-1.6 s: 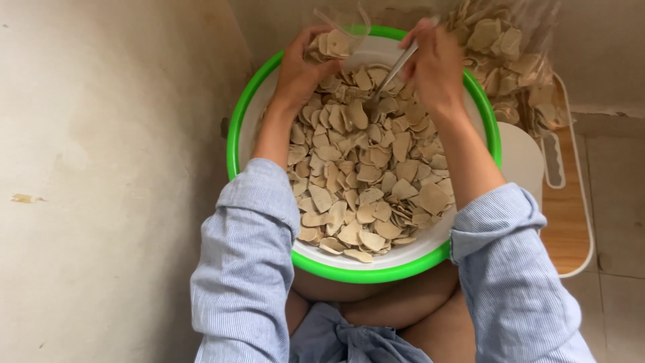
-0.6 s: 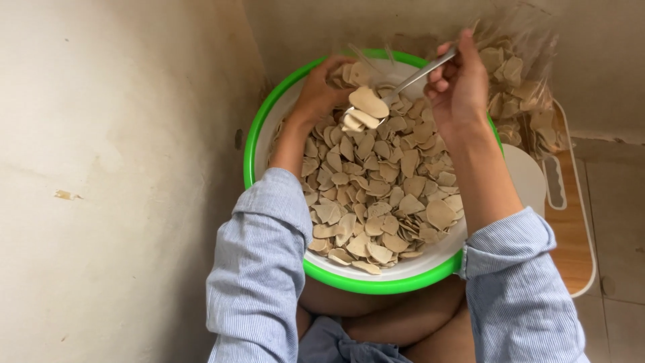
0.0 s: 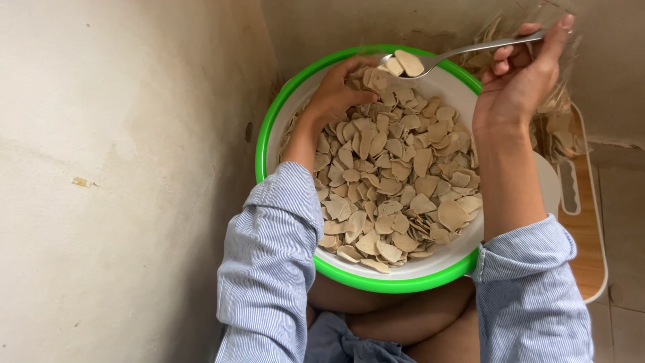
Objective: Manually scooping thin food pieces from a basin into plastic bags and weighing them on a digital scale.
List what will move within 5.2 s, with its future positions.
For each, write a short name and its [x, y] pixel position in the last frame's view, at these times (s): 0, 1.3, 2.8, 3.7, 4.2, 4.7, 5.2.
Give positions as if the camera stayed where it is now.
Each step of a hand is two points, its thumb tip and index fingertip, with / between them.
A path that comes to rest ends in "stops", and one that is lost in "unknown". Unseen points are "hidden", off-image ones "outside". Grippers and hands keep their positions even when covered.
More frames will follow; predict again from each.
metal spoon: [459, 51] [523, 23] [509, 34] [460, 67] [417, 89] [409, 96] [411, 94]
clear plastic bag of chips: [373, 75] [369, 58] [360, 41] stops
left hand: [373, 102]/[379, 62] [367, 79]/[372, 31] [376, 73]/[358, 32] stops
right hand: [571, 30]/[527, 30] [635, 51]/[597, 29] [601, 50]/[570, 39] [566, 28]/[527, 39] [457, 39]/[440, 62] [438, 51]/[425, 69] [438, 50]/[427, 69]

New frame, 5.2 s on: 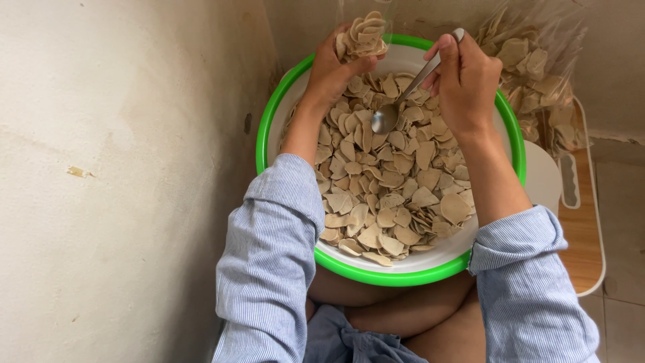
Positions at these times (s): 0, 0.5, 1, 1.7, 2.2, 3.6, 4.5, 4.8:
metal spoon: [414, 85] [411, 87] [410, 88] [406, 93] [405, 94] [454, 63] [412, 97] [422, 79]
clear plastic bag of chips: [363, 33] [363, 34] [364, 33] [365, 34] [368, 35] [378, 46] [379, 44] [378, 50]
left hand: [375, 65]/[362, 24] [374, 65]/[361, 24] [376, 64]/[360, 25] [377, 65]/[365, 24] [377, 66]/[367, 27] [383, 81]/[375, 38] [384, 79]/[375, 36] [384, 85]/[378, 37]
right hand: [444, 39]/[431, 58] [443, 38]/[430, 59] [441, 39]/[428, 60] [434, 46]/[417, 67] [449, 39]/[426, 60] [518, 12]/[484, 25] [457, 46]/[433, 68] [494, 27]/[457, 46]

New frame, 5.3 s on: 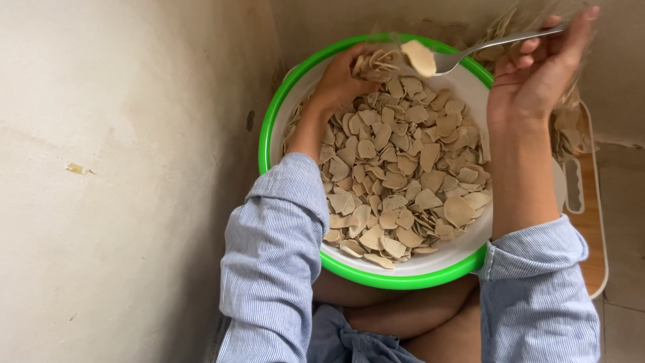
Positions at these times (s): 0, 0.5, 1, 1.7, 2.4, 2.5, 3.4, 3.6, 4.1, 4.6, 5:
metal spoon: [479, 47] [483, 43] [491, 22] [415, 110] [402, 117] stops
clear plastic bag of chips: [381, 61] [380, 61] [383, 58] [376, 45] [404, 82] [406, 86] [422, 36] [441, 26] [427, 34] [419, 33] [410, 33]
left hand: [374, 93]/[377, 47] [375, 96]/[380, 48] [378, 90]/[371, 44] [378, 44]/[387, 36] [417, 85]/[407, 79] [415, 89]/[401, 81] [414, 53]/[411, 33] [417, 45]/[425, 48] [415, 57]/[402, 44] [410, 66]/[401, 41] [405, 59]/[390, 41]
right hand: [598, 21]/[553, 24] [571, 25]/[536, 26] [616, 32]/[577, 15] [454, 71]/[450, 83] [402, 92]/[414, 93] [401, 93]/[413, 102] [426, 63]/[436, 29] [423, 55]/[445, 18] [424, 58]/[432, 34] [420, 63]/[435, 43] [415, 68]/[430, 43]

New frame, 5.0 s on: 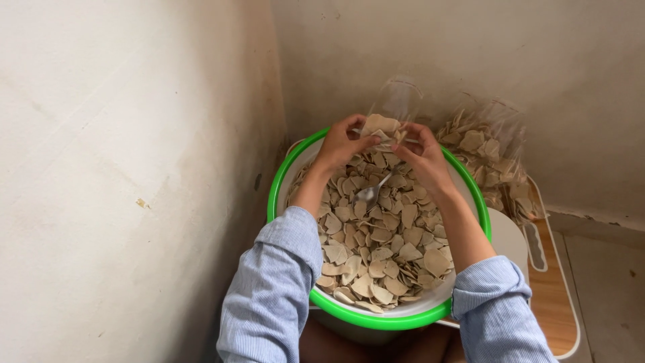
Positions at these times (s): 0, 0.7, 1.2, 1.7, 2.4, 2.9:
left hand: [384, 139]/[372, 125] [383, 143]/[374, 128] [383, 142]/[374, 123] [382, 146]/[371, 110] [388, 148]/[388, 128] [387, 133]/[383, 118]
right hand: [392, 145]/[402, 128] [388, 146]/[405, 124] [388, 143]/[403, 122] [388, 148]/[400, 128] [390, 148]/[401, 138] [403, 136]/[409, 126]

